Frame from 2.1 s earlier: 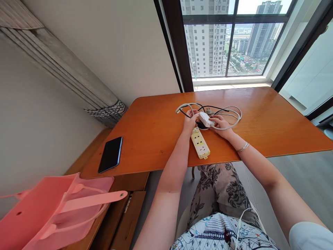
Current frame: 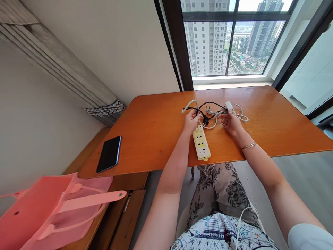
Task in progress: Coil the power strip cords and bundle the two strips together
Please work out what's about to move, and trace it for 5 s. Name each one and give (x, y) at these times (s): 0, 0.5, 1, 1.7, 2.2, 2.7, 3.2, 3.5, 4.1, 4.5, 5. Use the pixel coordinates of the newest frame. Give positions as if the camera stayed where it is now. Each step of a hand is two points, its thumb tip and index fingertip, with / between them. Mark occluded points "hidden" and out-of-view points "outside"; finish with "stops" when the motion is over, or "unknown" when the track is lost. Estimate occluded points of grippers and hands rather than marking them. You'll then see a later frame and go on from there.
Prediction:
cream power strip with black cord: (201, 143) (203, 144) (211, 140) (235, 124) (225, 129) (222, 137) (220, 139) stops
left hand: (201, 114)/(201, 109) (201, 114)/(200, 108) (196, 110)/(197, 107) (182, 107)/(183, 103) (202, 118)/(201, 111) (200, 119)/(198, 110) (194, 109)/(192, 105) (192, 107)/(194, 109) (178, 107)/(180, 103) (172, 107)/(174, 105) (166, 110)/(166, 102)
right hand: (225, 109)/(223, 115) (209, 127)/(210, 119) (205, 136)/(202, 126) (236, 113)/(226, 106) (223, 123)/(215, 112) (212, 134)/(207, 125) (211, 130)/(209, 126) (212, 127)/(211, 117) (211, 136)/(207, 129) (211, 137)/(207, 129) (212, 126)/(214, 115)

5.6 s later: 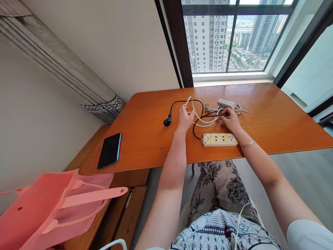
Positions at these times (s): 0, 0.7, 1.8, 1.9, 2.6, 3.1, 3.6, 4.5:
white power strip with white cord: (226, 105) (222, 105) (225, 108) (223, 109) (220, 105) (220, 106) (218, 110) (214, 110)
left hand: (194, 109)/(189, 105) (202, 117)/(197, 104) (209, 124)/(212, 121) (205, 122)/(209, 118) (202, 121)/(202, 111) (204, 122)/(204, 111) (202, 120)/(200, 109) (204, 117)/(202, 119)
right hand: (219, 116)/(223, 115) (228, 109)/(226, 102) (217, 114)/(216, 117) (219, 112)/(217, 117) (220, 113)/(217, 113) (217, 115)/(213, 112) (248, 101)/(245, 95) (239, 102)/(236, 98)

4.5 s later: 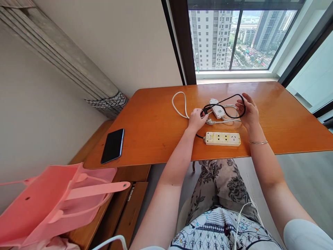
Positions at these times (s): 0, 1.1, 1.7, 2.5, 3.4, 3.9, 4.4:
cream power strip with black cord: (223, 139) (222, 138) (222, 138) (223, 138) (223, 138) (222, 139) (217, 126)
left hand: (206, 115)/(205, 116) (197, 108)/(197, 107) (200, 115)/(201, 116) (199, 111)/(198, 112) (195, 118)/(197, 104) (199, 112)/(205, 103) (209, 113)/(209, 104)
right hand: (243, 101)/(240, 96) (262, 99)/(268, 91) (254, 104)/(261, 92) (231, 108)/(234, 105) (237, 107)/(244, 100) (209, 105)/(207, 106) (214, 76)/(213, 86)

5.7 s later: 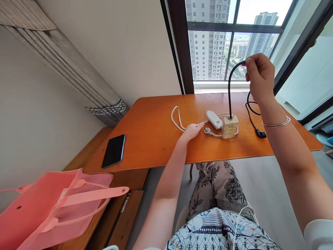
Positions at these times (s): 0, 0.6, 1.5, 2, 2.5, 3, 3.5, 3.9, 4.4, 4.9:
cream power strip with black cord: (230, 127) (210, 136) (202, 146) (211, 150) (208, 155) (211, 156) (211, 156) (203, 146) (200, 159) (202, 152)
left hand: (205, 123)/(201, 133) (189, 94)/(196, 110) (215, 115)/(211, 124) (214, 115)/(211, 131) (221, 123)/(210, 135) (195, 107)/(195, 127) (200, 109)/(198, 129) (182, 114)/(187, 129) (191, 122)/(190, 135) (187, 110)/(186, 132)
right hand: (247, 54)/(244, 66) (228, 94)/(228, 95) (214, 133)/(212, 134) (214, 122)/(212, 113) (218, 124)/(217, 113) (226, 113)/(219, 118) (220, 122)/(216, 124) (218, 145)/(214, 135) (241, 124)/(230, 125) (233, 143)/(222, 135)

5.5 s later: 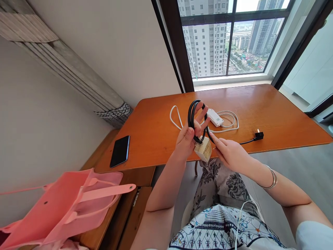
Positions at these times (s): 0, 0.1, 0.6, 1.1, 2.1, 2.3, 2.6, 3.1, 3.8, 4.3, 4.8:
cream power strip with black cord: (203, 149) (204, 149) (196, 147) (203, 163) (208, 173) (207, 172) (206, 168) (206, 168) (204, 162) (205, 163) (209, 167)
left hand: (192, 127)/(193, 137) (192, 128)/(193, 138) (183, 122)/(187, 131) (217, 138)/(217, 145) (213, 126)/(208, 144) (209, 127)/(202, 142) (205, 124)/(197, 138) (202, 123)/(199, 140) (193, 124)/(190, 140) (201, 134)/(198, 143) (204, 134)/(202, 146)
right hand: (214, 149)/(207, 133) (212, 152)/(207, 133) (224, 153)/(218, 142) (208, 146)/(202, 140) (210, 134)/(222, 138) (216, 132)/(221, 137) (223, 121)/(219, 130) (222, 125)/(222, 133) (221, 138)/(219, 141) (232, 129)/(228, 130) (223, 132)/(225, 122)

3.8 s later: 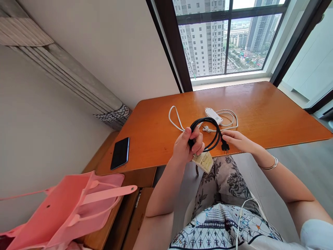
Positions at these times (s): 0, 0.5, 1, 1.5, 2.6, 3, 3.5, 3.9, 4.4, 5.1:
cream power strip with black cord: (203, 161) (205, 163) (209, 166) (208, 166) (208, 163) (206, 152) (210, 147) (226, 152) (238, 142) (235, 133)
left hand: (192, 124)/(190, 139) (200, 133)/(197, 143) (203, 134)/(201, 146) (201, 129)/(198, 143) (189, 119)/(190, 140) (173, 110)/(183, 133) (178, 105)/(188, 128) (185, 108)/(185, 129) (201, 116)/(197, 135) (210, 132)/(215, 140)
right hand: (221, 137)/(219, 140) (232, 128)/(228, 129) (222, 131)/(225, 121) (228, 132)/(211, 132) (222, 138)/(215, 143) (220, 153)/(217, 130) (209, 159)/(218, 137) (236, 166)/(244, 153) (252, 148)/(221, 117) (237, 128)/(228, 129)

